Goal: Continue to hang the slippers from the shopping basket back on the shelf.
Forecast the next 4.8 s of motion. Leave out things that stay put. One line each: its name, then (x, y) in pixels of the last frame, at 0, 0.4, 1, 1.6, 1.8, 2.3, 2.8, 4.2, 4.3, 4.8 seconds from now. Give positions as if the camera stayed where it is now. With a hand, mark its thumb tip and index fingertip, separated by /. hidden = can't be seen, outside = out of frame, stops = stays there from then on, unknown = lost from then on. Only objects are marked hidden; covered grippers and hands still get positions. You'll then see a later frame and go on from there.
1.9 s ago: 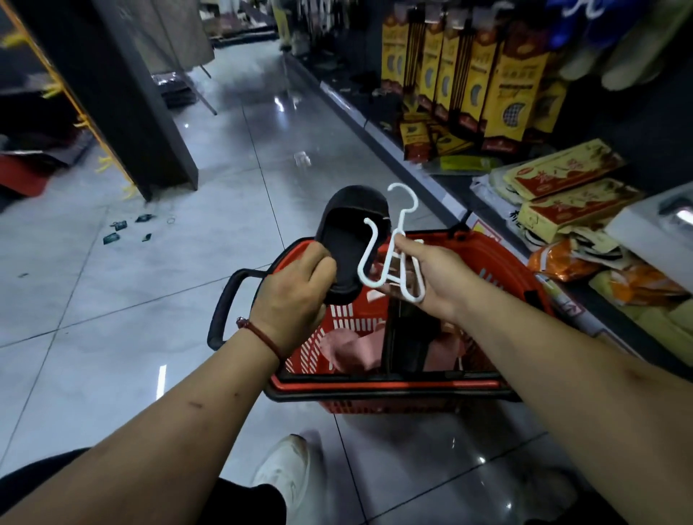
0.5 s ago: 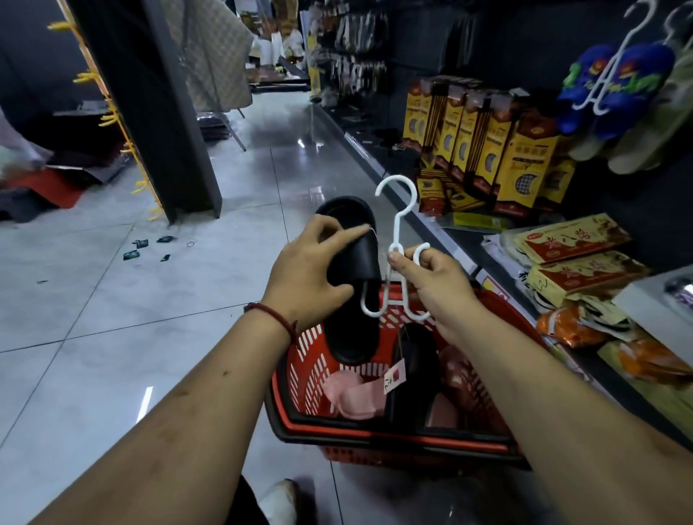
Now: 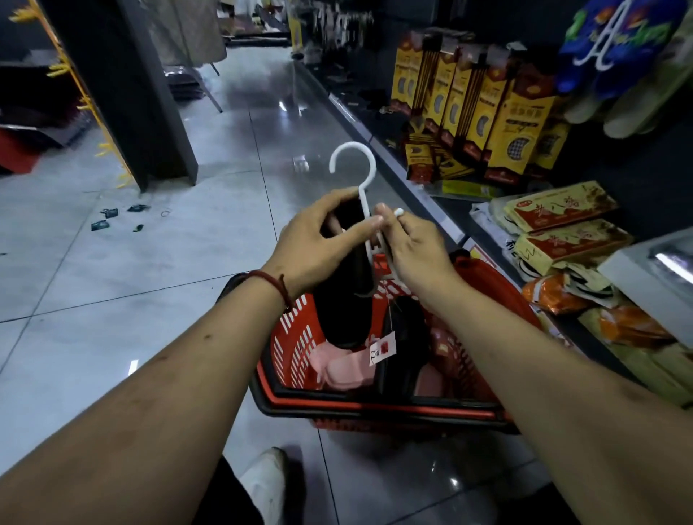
black slipper: (344, 276) (333, 281) (317, 272) (315, 289) (319, 300) (326, 316) (326, 313) hidden hidden hidden
black slipper: (402, 349) (402, 349) (400, 348) (405, 327) (426, 276) (423, 283) (404, 310) hidden hidden hidden
white plastic slipper hanger: (368, 222) (362, 231) (352, 235) (360, 258) (371, 265) (375, 269) (380, 269) hidden hidden hidden
left hand: (380, 222)/(368, 202) (366, 239)/(359, 242) (357, 239)/(342, 247) (362, 261)/(346, 262) (373, 268)/(357, 267) (377, 266)/(362, 274) (382, 265)/(365, 272) unknown
right hand: (381, 205)/(378, 239) (371, 213)/(362, 244) (415, 353)/(419, 326) (406, 314)/(423, 276) (426, 272)/(450, 223) (428, 285)/(437, 220) (401, 297)/(414, 254) unknown

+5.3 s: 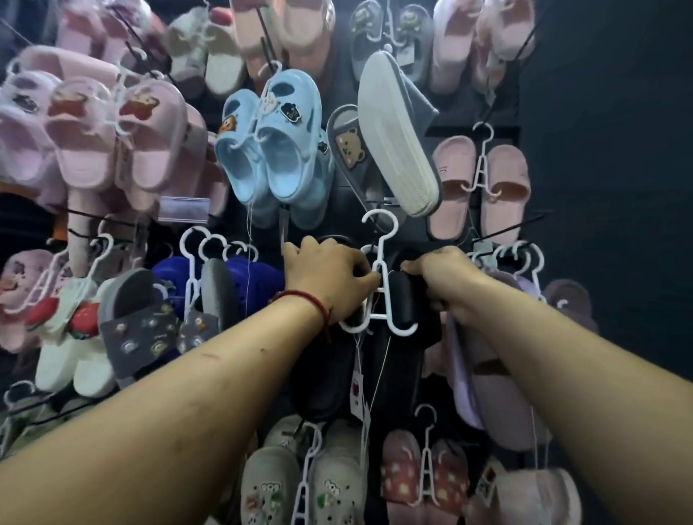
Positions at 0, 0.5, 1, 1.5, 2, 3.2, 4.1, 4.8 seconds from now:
black slipper: (398, 338) (401, 340) (397, 339) (406, 353) hidden hidden hidden hidden
white plastic slipper hanger: (380, 277) (372, 294) (366, 296) (366, 322) hidden hidden hidden hidden
pink slipper with cartoon strap: (303, 260) (89, 86) hidden hidden hidden hidden hidden hidden
left hand: (381, 267)/(365, 274) (374, 292)/(358, 301) (351, 309)/(347, 286) (195, 439)/(179, 373) unknown
right hand: (403, 266)/(408, 271) (388, 284)/(394, 290) (376, 286)/(394, 294) (242, 416)/(273, 351) unknown

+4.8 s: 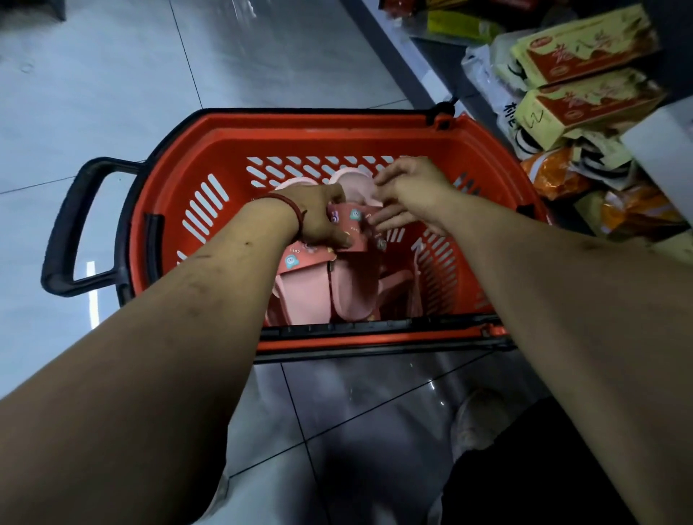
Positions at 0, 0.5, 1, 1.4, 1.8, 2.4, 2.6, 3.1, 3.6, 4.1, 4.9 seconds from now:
pink slipper with cartoon strap: (303, 260) (303, 265) (296, 252) (248, 219) (253, 209) (246, 184) (234, 189) (214, 203) (273, 225) (214, 180) (170, 162)
pink slipper with cartoon strap: (354, 244) (353, 248) (355, 240) (345, 167) (328, 178) (328, 97) (316, 105) (249, 97) (303, 91) (316, 111) (288, 103)
white plastic slipper hanger: hidden (414, 276) (413, 235) (406, 90) (336, 30) (315, 81) (301, 89) (287, 122) (280, 101) (257, 67) (229, 42)
left hand: (350, 242)/(340, 207) (348, 240)/(337, 202) (347, 246)/(335, 207) (338, 199)/(306, 151) (323, 131)/(294, 138) (296, 78)/(289, 97) (280, 87)/(278, 103) outside/(202, 82) outside/(256, 113) (325, 95)/(303, 84) (264, 98)/(247, 67)
right hand: (387, 201)/(377, 186) (412, 288)/(408, 287) (395, 256)/(403, 247) (388, 191)/(412, 175) (340, 166)/(337, 161) (341, 107)/(383, 94) (337, 124)/(361, 128) (378, 103)/(350, 113) (379, 115)/(348, 116) (346, 127)/(307, 105) (305, 128)/(324, 78)

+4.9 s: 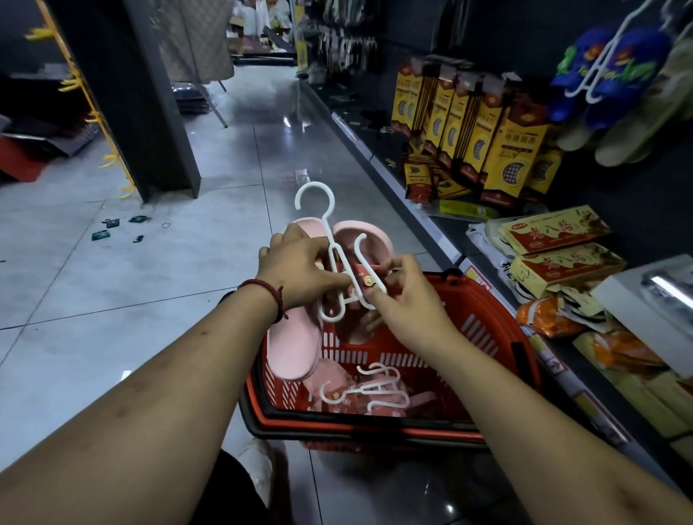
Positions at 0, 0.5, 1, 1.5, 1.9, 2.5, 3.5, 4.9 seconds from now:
pink slipper with cartoon strap: (298, 303) (308, 313) (321, 320) (302, 296) (313, 315) (311, 278) (352, 276) (397, 287)
pink slipper with cartoon strap: (361, 279) (374, 302) (381, 292) (412, 295) (408, 282) (371, 308) (407, 300) (460, 300)
white plastic slipper hanger: (337, 254) (354, 273) (347, 264) (325, 262) (348, 290) (336, 257) (392, 258) (450, 248)
left hand: (350, 278)/(339, 260) (375, 297)/(355, 286) (359, 284)/(353, 280) (335, 289)/(322, 275) (349, 312)/(344, 290) (346, 280)/(336, 261) (362, 288)/(354, 264) (416, 249)/(417, 249)
right hand: (368, 291)/(379, 270) (379, 327)/(367, 251) (377, 322)/(392, 260) (408, 296)/(443, 257) (405, 285)/(440, 245) (384, 325)/(393, 270) (412, 264)/(407, 274) (469, 250)/(464, 267)

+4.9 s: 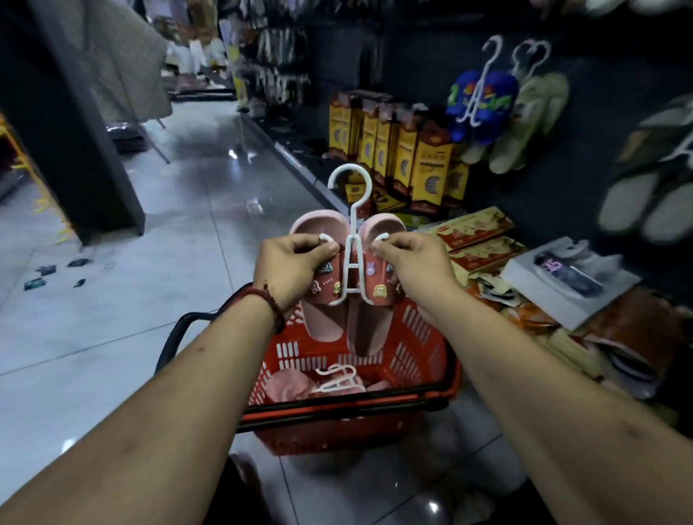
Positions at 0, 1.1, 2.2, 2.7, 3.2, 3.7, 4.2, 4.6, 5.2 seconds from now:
pink slipper with cartoon strap: (323, 276) outside outside outside outside outside outside hidden hidden
pink slipper with cartoon strap: (375, 281) outside hidden outside outside outside hidden hidden hidden
white plastic slipper hanger: (353, 240) outside outside outside outside outside outside hidden hidden
left hand: (336, 247)/(336, 246) outside outside outside outside outside (628, 288)/(604, 217) (367, 325)/(349, 262) (297, 370)/(287, 333)
right hand: (375, 243)/(374, 256) outside unknown

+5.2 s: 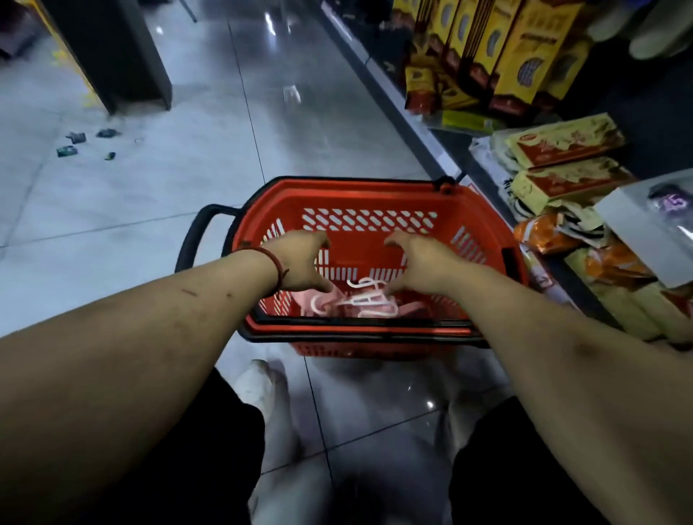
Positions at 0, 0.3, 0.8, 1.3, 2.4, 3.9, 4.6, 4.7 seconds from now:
pink slipper with cartoon strap: (316, 301) (332, 298) (328, 310) (338, 309) (380, 206) (421, 163) (408, 165) (410, 164)
white plastic slipper hanger: (363, 299) (363, 299) (363, 301) (386, 287) (438, 185) (488, 152) (471, 157) (472, 156)
pink slipper with cartoon strap: hidden hidden (362, 304) (362, 304) (362, 304) (373, 268) (380, 283) (383, 287)
left hand: (332, 286)/(324, 242) (326, 308)/(324, 278) (321, 309)/(318, 306) (338, 336)/(328, 338) (376, 208)/(358, 150) (352, 273)/(367, 231) (365, 301)/(377, 281) (368, 299)/(378, 283)
right hand: (384, 295)/(388, 243) (388, 319)/(381, 277) (371, 322)/(363, 293) (375, 299)/(397, 290) (401, 209)/(431, 207) (446, 184)/(442, 166) (434, 187)/(430, 174) (434, 186)/(430, 171)

